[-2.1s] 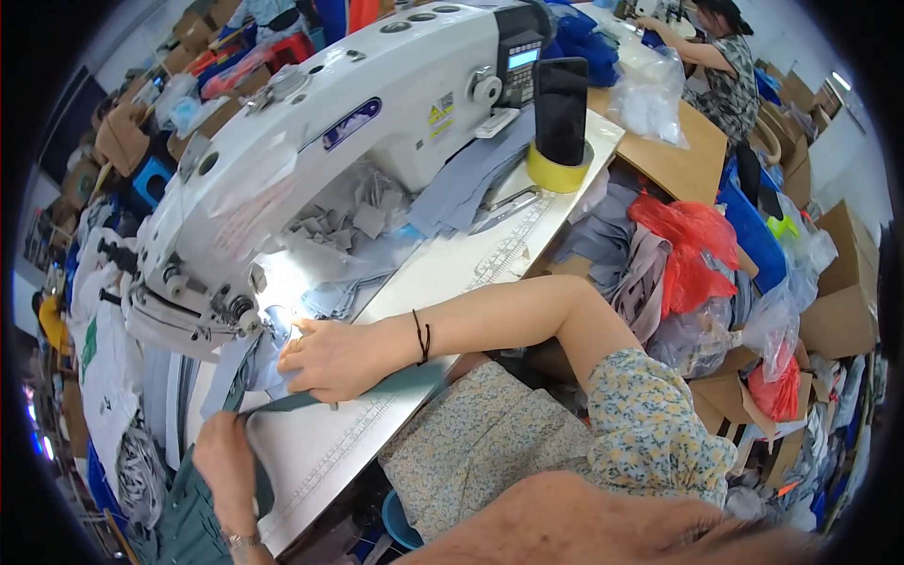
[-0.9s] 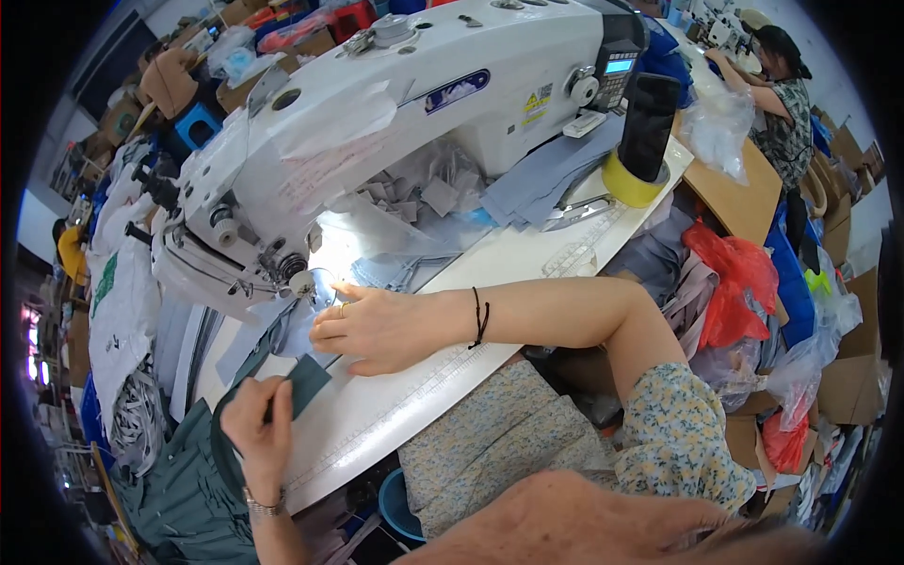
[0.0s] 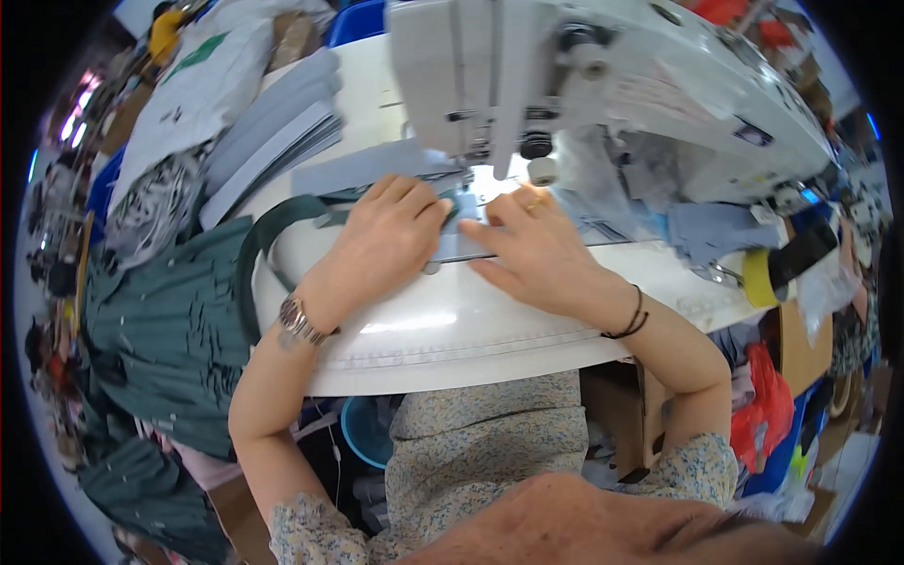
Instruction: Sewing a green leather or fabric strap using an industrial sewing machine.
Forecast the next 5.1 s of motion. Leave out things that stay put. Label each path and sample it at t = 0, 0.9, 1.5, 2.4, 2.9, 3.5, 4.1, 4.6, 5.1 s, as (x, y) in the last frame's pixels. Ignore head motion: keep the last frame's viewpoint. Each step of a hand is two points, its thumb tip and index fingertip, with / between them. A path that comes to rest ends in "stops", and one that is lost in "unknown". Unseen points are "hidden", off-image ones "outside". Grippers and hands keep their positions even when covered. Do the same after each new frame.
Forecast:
green zipper tape: (254, 247) (249, 256) (249, 252) (245, 263) (265, 312) (253, 278) (245, 261) stops
narrow gray ribbon: hidden hidden hidden hidden hidden hidden (558, 326) (562, 344) (570, 340)
left hand: (425, 224)/(440, 203) (438, 235)/(454, 212) (447, 238)/(460, 212) (435, 229)/(445, 211) (360, 202)/(355, 187) (171, 197)/(170, 198) (464, 375)/(461, 365) (473, 297)/(476, 289) (506, 350)/(505, 348)
right hand: (478, 265)/(466, 224) (482, 260)/(474, 229) (484, 259)/(475, 230) (499, 233)/(485, 208) (506, 220)/(487, 199) (504, 225)/(484, 204) (493, 217)/(481, 198) (498, 227)/(481, 201) (493, 218)/(478, 203)

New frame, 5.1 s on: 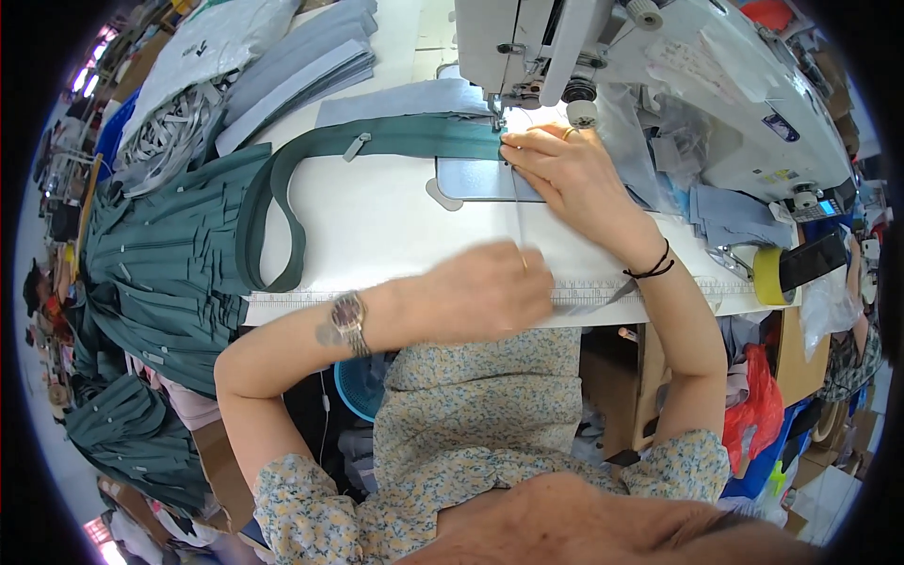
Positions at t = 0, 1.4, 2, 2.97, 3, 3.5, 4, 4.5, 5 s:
green zipper tape: (268, 177) (266, 172) (271, 165) (262, 168) (262, 168) (261, 165) (260, 164) (257, 167) (387, 127)
narrow gray ribbon: (586, 299) hidden hidden hidden hidden hidden hidden hidden (421, 144)
left hand: (520, 300)/(520, 296) (487, 163)/(494, 154) (486, 160)/(489, 153) (466, 158)/(487, 138) (467, 158)/(487, 138) (467, 157)/(480, 141) (466, 155)/(485, 136) (463, 156)/(487, 136) (368, 96)/(374, 82)

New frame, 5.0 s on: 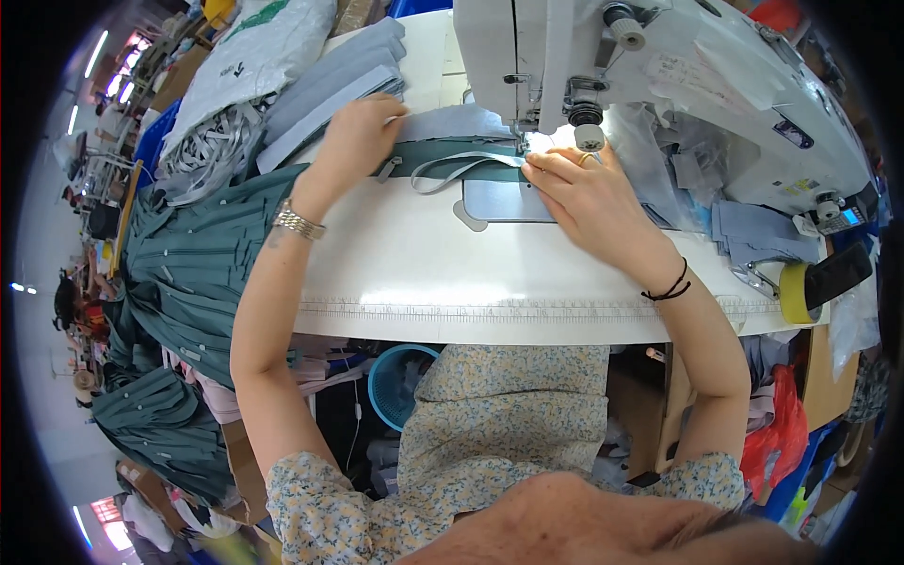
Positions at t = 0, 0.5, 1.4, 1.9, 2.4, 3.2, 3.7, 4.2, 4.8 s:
green zipper tape: (417, 151) (416, 145) (306, 184) (306, 183) (305, 178) (305, 179) (304, 183) (299, 180) (310, 181)
blue-gray fabric strip: (441, 123) (453, 115) (482, 116) (490, 121) (492, 120) (488, 121) (494, 125) (485, 125) (477, 110)
left hand: (399, 120)/(405, 106) (395, 116)/(396, 101) (493, 181)/(516, 163) (498, 176)/(518, 162) (502, 173)/(519, 159) (498, 167)/(514, 157) (502, 175)/(518, 162) (488, 188)/(519, 163) (492, 171)/(516, 148)

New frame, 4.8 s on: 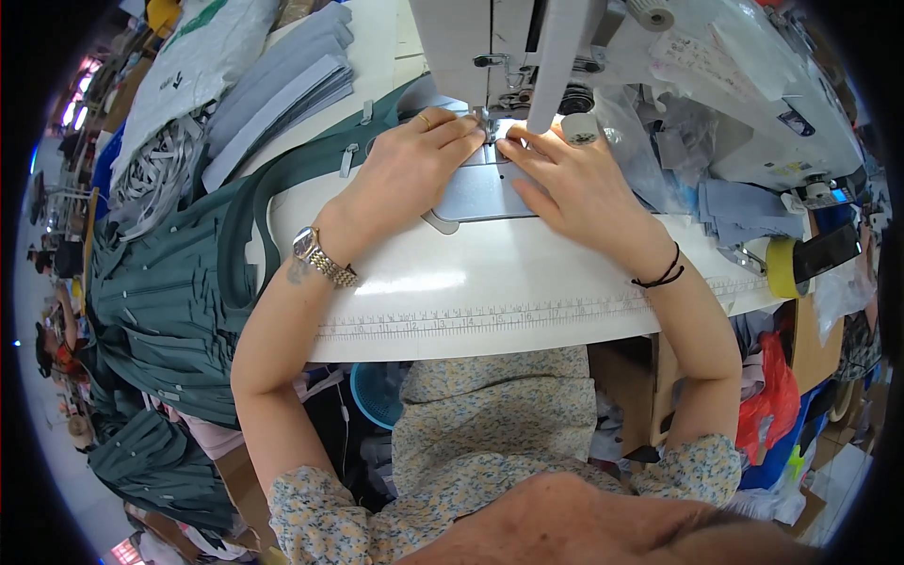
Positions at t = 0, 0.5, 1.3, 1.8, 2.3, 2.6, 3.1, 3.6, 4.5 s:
green zipper tape: (254, 198) (245, 197) (228, 240) (234, 234) (234, 222) (233, 222) (238, 217) (232, 224) (242, 213)
blue-gray fabric strip: (431, 96) (425, 85) (449, 242) (480, 234) (495, 198) (496, 196) (493, 179) (476, 169) (451, 136)
narrow gray ribbon: hidden hidden (459, 289) (470, 292) (470, 262) (473, 262) (472, 235) (466, 233) (404, 159)
left hand: (452, 160)/(477, 133) (448, 141)/(465, 119) (464, 222)/(463, 173) (467, 181)/(473, 163) (462, 171)/(477, 157) (461, 168)/(478, 154) (459, 148)/(479, 134) (455, 133)/(462, 111) (464, 200)/(483, 174)
right hand: (520, 183)/(509, 149) (520, 180)/(508, 156) (489, 188)/(477, 198) (524, 196)/(502, 176) (520, 169)/(517, 161) (527, 170)/(513, 159) (525, 151)/(517, 136) (530, 176)/(521, 158) (518, 187)/(505, 169)

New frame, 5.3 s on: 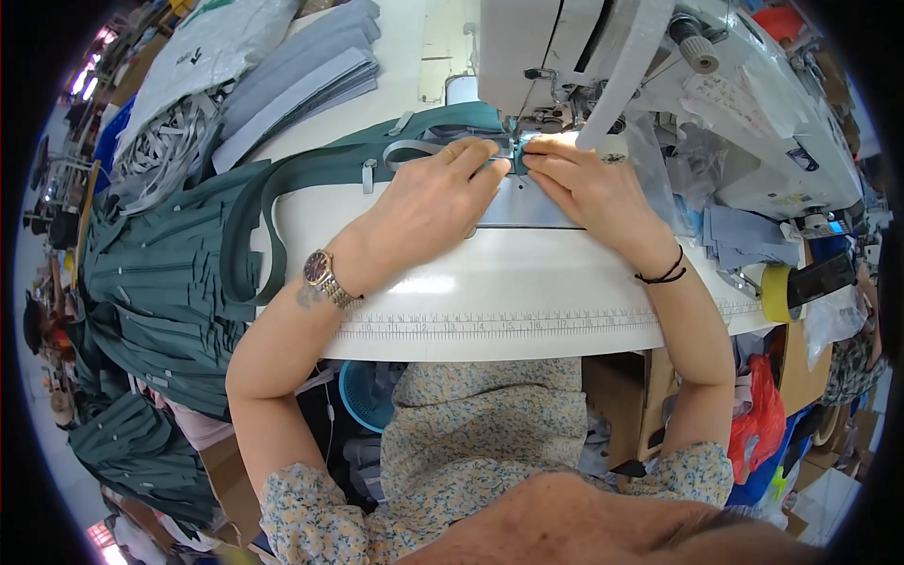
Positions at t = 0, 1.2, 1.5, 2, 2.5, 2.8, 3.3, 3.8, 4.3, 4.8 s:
green zipper tape: (251, 198) (221, 212) (213, 210) (340, 310) (368, 369) (360, 365) (389, 384) (341, 359) (345, 362) (359, 379)
blue-gray fabric strip: (466, 133) (394, 124) (462, 105) (387, 163) (497, 291) (492, 303) (485, 311) (495, 263) (492, 257) (485, 216)
narrow gray ribbon: (421, 148) (429, 65) (460, 237) (476, 343) hidden hidden hidden hidden hidden hidden
left hand: (485, 188)/(499, 163) (474, 166)/(449, 128) (418, 173)/(414, 153) (248, 95)/(256, 81) (459, 174)/(474, 167) (434, 159)/(447, 151) (466, 245)/(479, 214) (486, 177)/(487, 144) (482, 167)/(492, 132) (480, 175)/(494, 152)
right hand: (534, 178)/(536, 169) (543, 155)/(528, 131) (511, 228)/(492, 212) (508, 334)/(515, 315) (502, 238)/(503, 222) (517, 314)/(506, 292) (510, 324)/(497, 291) (523, 227)/(507, 204) (521, 223)/(504, 196) (509, 251)/(485, 225)

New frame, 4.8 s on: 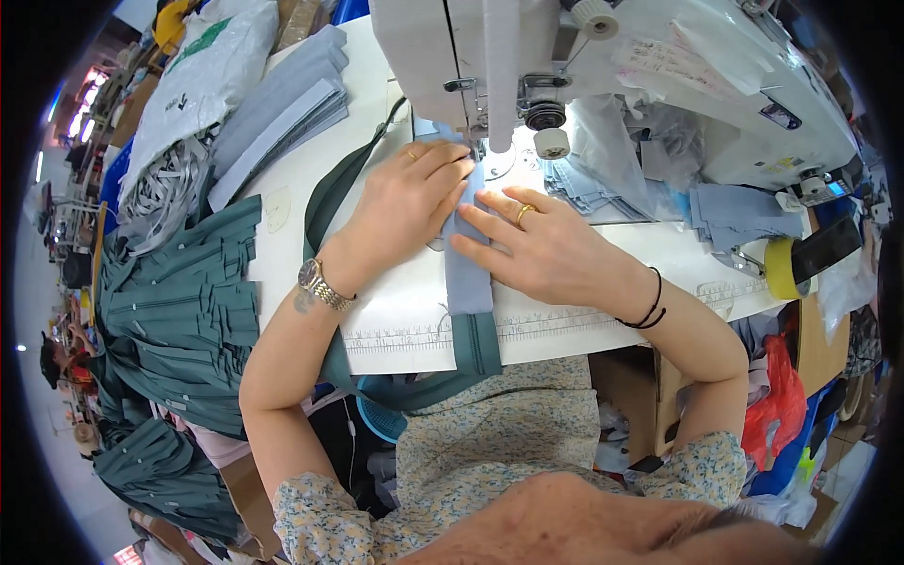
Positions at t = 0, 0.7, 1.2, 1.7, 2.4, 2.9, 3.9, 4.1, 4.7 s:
green zipper tape: (360, 393) (366, 402) (375, 409) (377, 403) (373, 408) (374, 410) (378, 415) (379, 418) (397, 416)
blue-gray fabric strip: (468, 226) (458, 178) (466, 178) (474, 176) (467, 169) (466, 160) (443, 120) (434, 109) (413, 79)
left hand: (459, 187)/(469, 163) (455, 178)/(465, 157) (453, 174)/(467, 155) (458, 174)/(470, 156) (445, 182)/(455, 167) (452, 200)/(468, 174) (453, 169)/(457, 137) (459, 173)/(463, 139) (462, 160)/(443, 128)
right hand: (496, 258)/(468, 235) (493, 235)/(470, 216) (576, 237)/(562, 219) (672, 181)/(667, 170) (517, 235)/(498, 202) (504, 242)/(483, 223) (504, 219)/(483, 194) (501, 219)/(481, 194) (508, 215)/(480, 188)

